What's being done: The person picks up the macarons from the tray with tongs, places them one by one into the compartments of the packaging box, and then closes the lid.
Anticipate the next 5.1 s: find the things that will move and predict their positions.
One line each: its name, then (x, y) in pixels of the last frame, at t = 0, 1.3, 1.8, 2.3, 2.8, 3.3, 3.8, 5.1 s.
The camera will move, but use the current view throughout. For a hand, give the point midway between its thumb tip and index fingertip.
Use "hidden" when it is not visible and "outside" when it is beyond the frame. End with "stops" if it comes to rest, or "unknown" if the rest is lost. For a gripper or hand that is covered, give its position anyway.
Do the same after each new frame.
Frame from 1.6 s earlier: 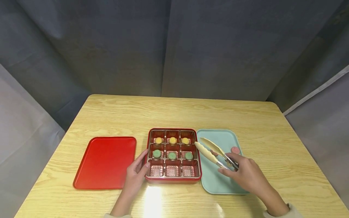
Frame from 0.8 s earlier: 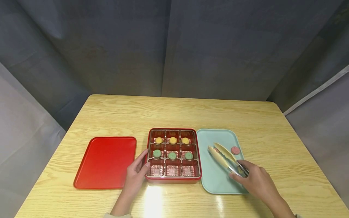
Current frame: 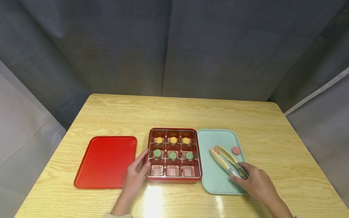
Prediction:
metal tongs with cream tips: (233, 168) (223, 176) (219, 180) (219, 179) (234, 174) (255, 169) (257, 167) (252, 165)
pink macaron: (216, 151) (203, 156) (197, 162) (187, 167) (190, 171) stops
right hand: (237, 169) (227, 177) (223, 181) (223, 181) (238, 175) (259, 170) (261, 168) (255, 167)

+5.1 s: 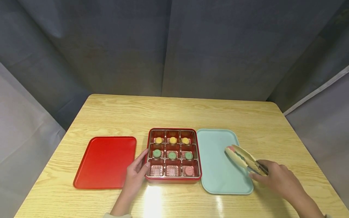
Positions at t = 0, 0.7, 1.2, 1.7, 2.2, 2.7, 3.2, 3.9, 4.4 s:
metal tongs with cream tips: (251, 165) (234, 163) (216, 169) (207, 174) (201, 179) (201, 179) (205, 176) (240, 161) (266, 160)
pink macaron: (232, 148) (211, 146) (191, 152) (181, 160) (175, 167) (171, 172) stops
right hand: (254, 167) (237, 166) (220, 170) (211, 176) (207, 181) (207, 181) (209, 178) (243, 161) (268, 160)

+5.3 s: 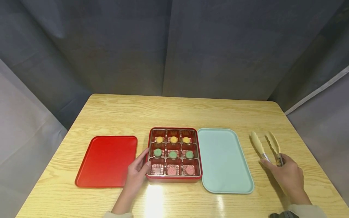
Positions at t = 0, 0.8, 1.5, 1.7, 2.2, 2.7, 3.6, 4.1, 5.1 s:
red square lid: (108, 161) (108, 161) (108, 161) (108, 161) (108, 161) (109, 162) (108, 162) (107, 154) (148, 121)
left hand: (156, 154) (156, 153) (156, 154) (152, 155) (110, 158) (99, 167) (102, 168) (101, 163) (141, 133)
right hand: (274, 156) (275, 156) (235, 144) (195, 155) (126, 176) (125, 171) (127, 171) (127, 165) (174, 132)

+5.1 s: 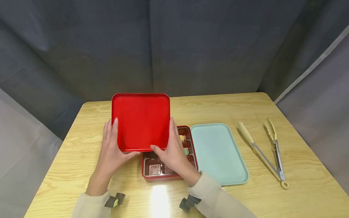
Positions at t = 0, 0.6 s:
red square lid: (141, 122) (148, 119)
right hand: (167, 131) (175, 127)

